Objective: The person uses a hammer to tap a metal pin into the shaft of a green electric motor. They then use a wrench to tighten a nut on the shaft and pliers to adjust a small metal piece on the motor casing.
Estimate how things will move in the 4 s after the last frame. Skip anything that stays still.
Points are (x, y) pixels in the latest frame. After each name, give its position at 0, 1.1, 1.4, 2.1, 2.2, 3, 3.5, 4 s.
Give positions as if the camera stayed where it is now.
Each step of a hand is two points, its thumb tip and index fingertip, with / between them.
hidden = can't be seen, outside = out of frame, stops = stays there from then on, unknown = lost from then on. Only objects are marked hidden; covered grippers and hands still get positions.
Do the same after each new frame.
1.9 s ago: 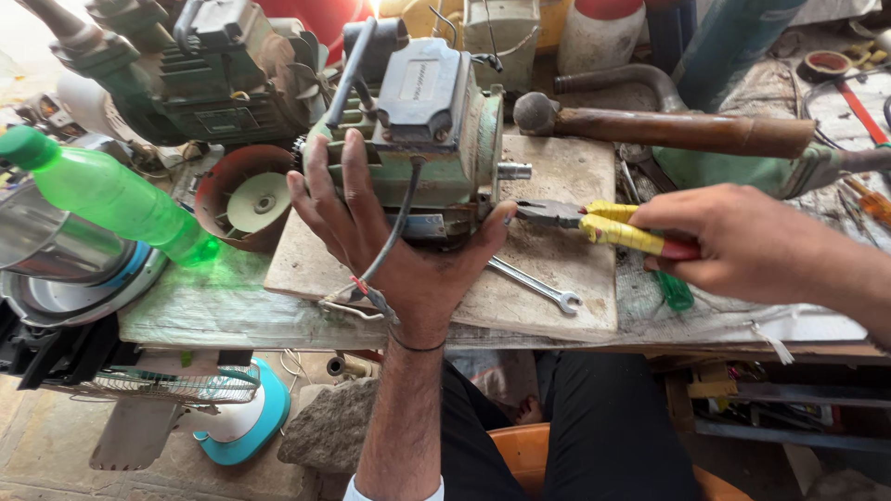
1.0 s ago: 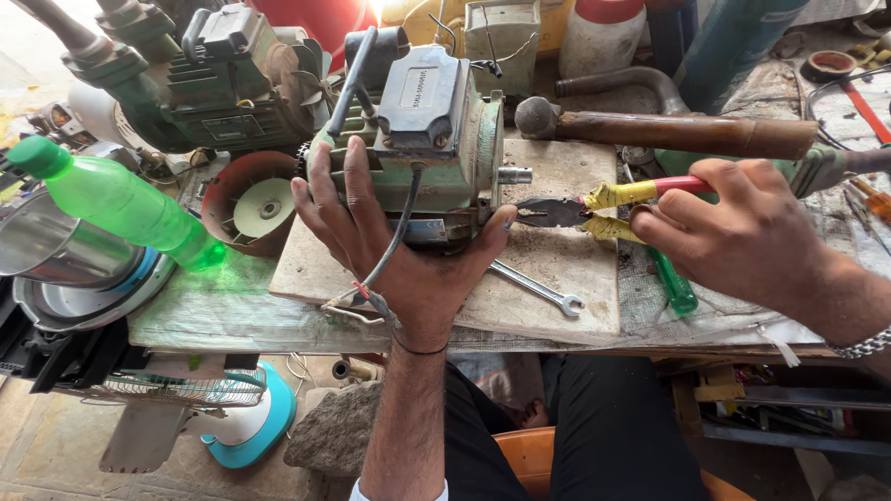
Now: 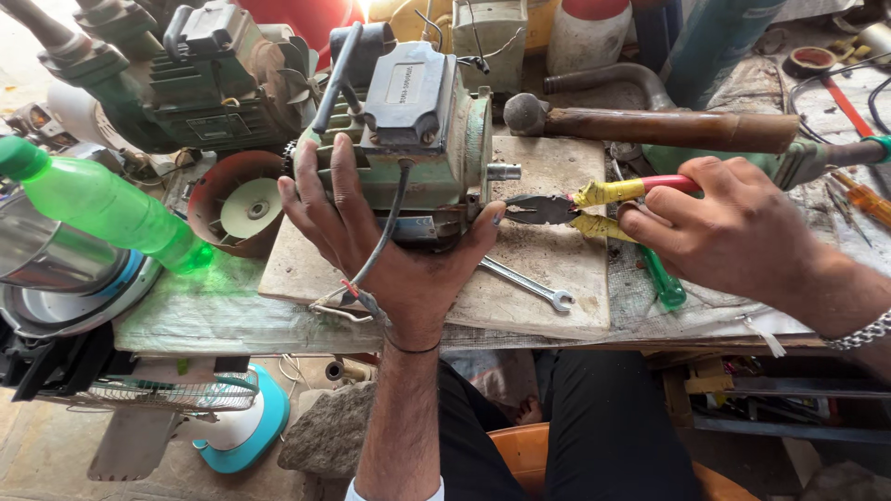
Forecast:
right hand: (652, 227)/(634, 209) (657, 256)/(623, 229) (649, 223)/(630, 202) (659, 242)/(640, 224) (658, 270)/(641, 254) (649, 221)/(634, 205) (655, 225)/(634, 207) (657, 226)/(635, 205)

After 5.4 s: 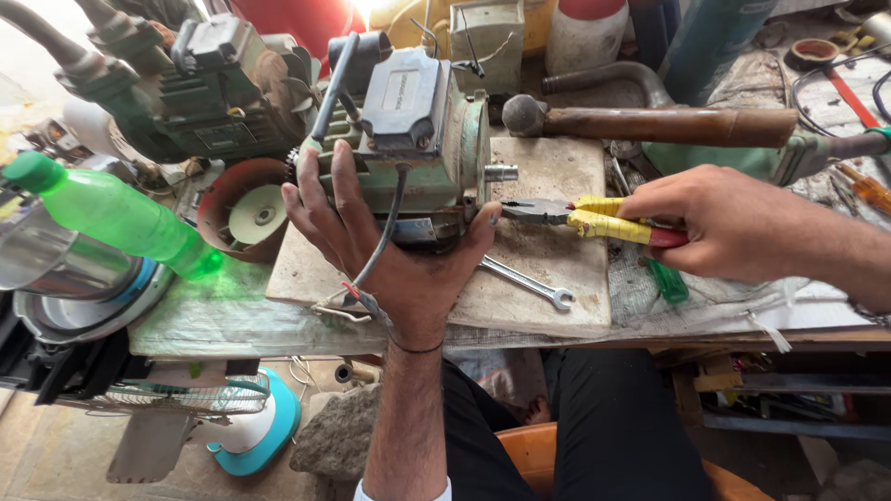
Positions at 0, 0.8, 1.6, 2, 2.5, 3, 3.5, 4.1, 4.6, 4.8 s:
pliers with yellow and red handles: (588, 218) (586, 206) (586, 210) (586, 208) (585, 220) (586, 207) (586, 211) (585, 209) (584, 216) (593, 195)
right hand: (663, 257)/(629, 226) (646, 210)/(636, 200) (653, 225)/(636, 217) (644, 228)/(628, 209) (653, 256)/(637, 241) (656, 234)/(637, 214) (654, 232)/(632, 220) (641, 223)/(633, 208) (659, 252)/(628, 239) (647, 242)/(644, 216)

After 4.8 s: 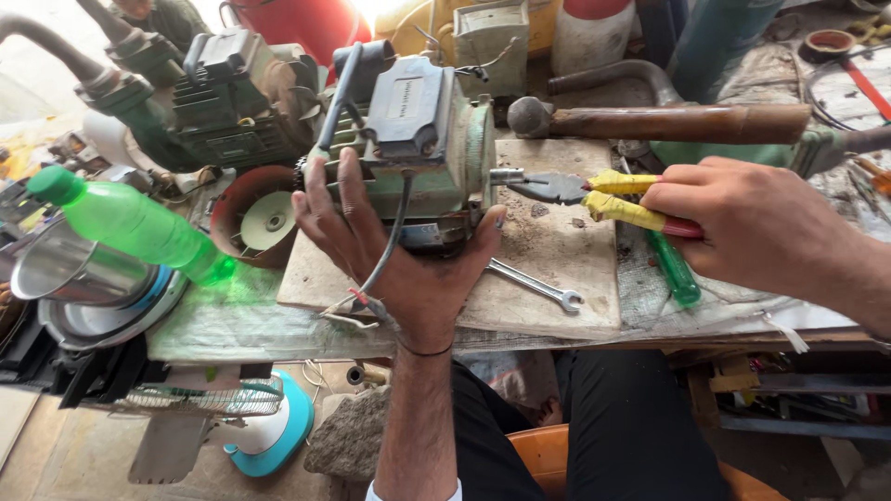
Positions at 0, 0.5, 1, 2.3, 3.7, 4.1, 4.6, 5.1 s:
pliers with yellow and red handles: (601, 196) (592, 209) (590, 209) (686, 180) (602, 175) (592, 175) (718, 211) (665, 210)
right hand: (658, 241)/(654, 216) (671, 244)/(632, 214) (667, 217)/(642, 164) (715, 236)/(735, 209) (769, 217)/(788, 195) (621, 227)/(642, 199) (759, 234)/(763, 260) (658, 253)/(684, 227)

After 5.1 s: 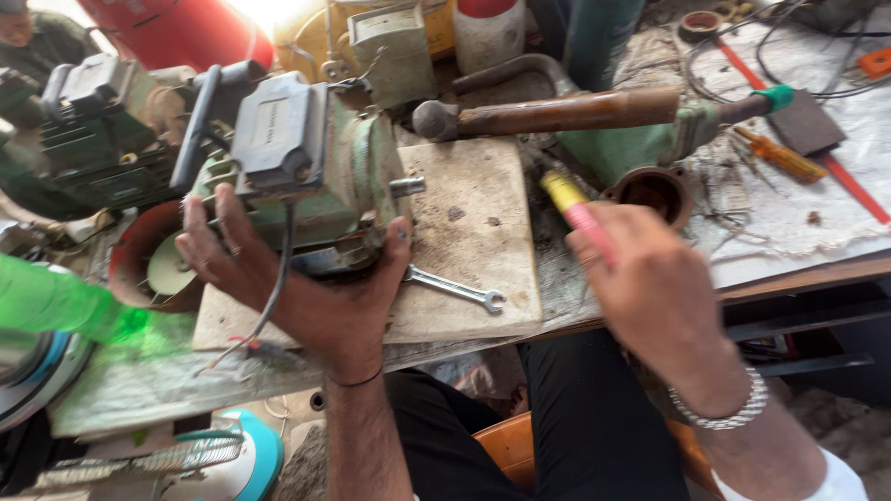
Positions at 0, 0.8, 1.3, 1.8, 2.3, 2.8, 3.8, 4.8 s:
pliers with yellow and red handles: (565, 199) (545, 213) stops
green pump housing with pipes: (633, 157) (633, 157) (633, 157) (636, 156) (667, 136) (675, 95) (637, 151) (637, 151)
hammer with brown handle: (543, 114) (543, 114) (543, 114) (543, 114) (543, 113) (544, 95) (547, 119) (547, 119)
right hand: (570, 240)/(592, 210) (533, 306)/(547, 247) (585, 244)/(606, 199) (605, 251)/(695, 160) (666, 188)/(696, 136) (715, 106)/(740, 79) (709, 201)/(721, 164) (739, 121)/(741, 111)

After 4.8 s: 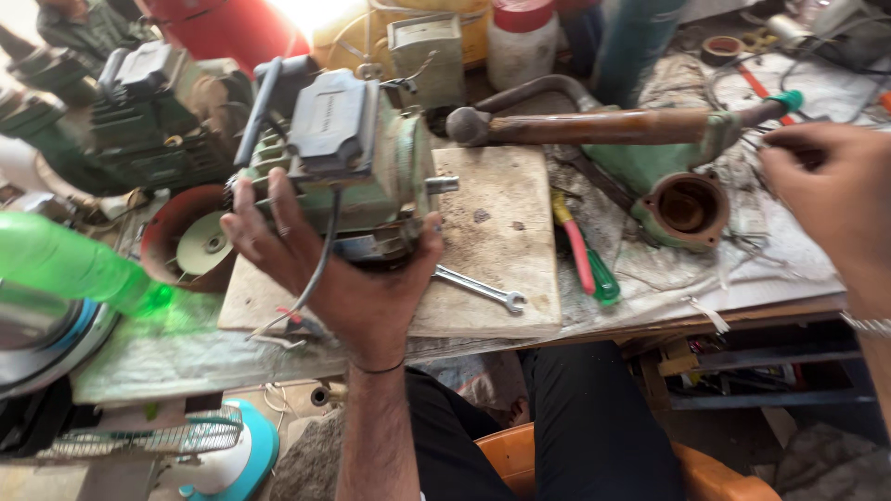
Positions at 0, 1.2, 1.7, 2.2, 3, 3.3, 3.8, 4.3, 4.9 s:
right hand: (761, 147)/(764, 138) (434, 112)/(429, 102) (430, 112)/(428, 103) (435, 118)/(432, 102) (433, 120)/(432, 104) (431, 112)/(436, 101) (432, 111)/(439, 110) (433, 122)/(430, 104) (433, 116)/(431, 104)

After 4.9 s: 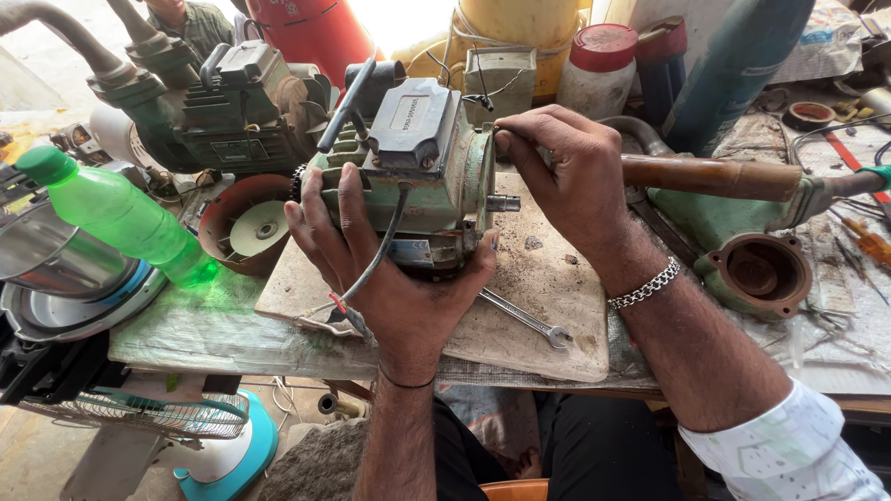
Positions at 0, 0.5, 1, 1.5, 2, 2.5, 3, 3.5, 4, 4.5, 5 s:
small dark metal nut: (494, 128) (497, 127) (497, 130) (541, 219) (539, 221) (521, 180) (499, 128) stops
right hand: (500, 136)/(499, 123) (502, 129)/(505, 120) (499, 130)/(506, 130) (530, 197)/(533, 190) (534, 225)/(539, 211) (519, 125)/(521, 112) (506, 133)/(542, 95) (505, 137)/(550, 98) (508, 132)/(548, 98) (499, 137)/(499, 123) (499, 135)/(507, 134)

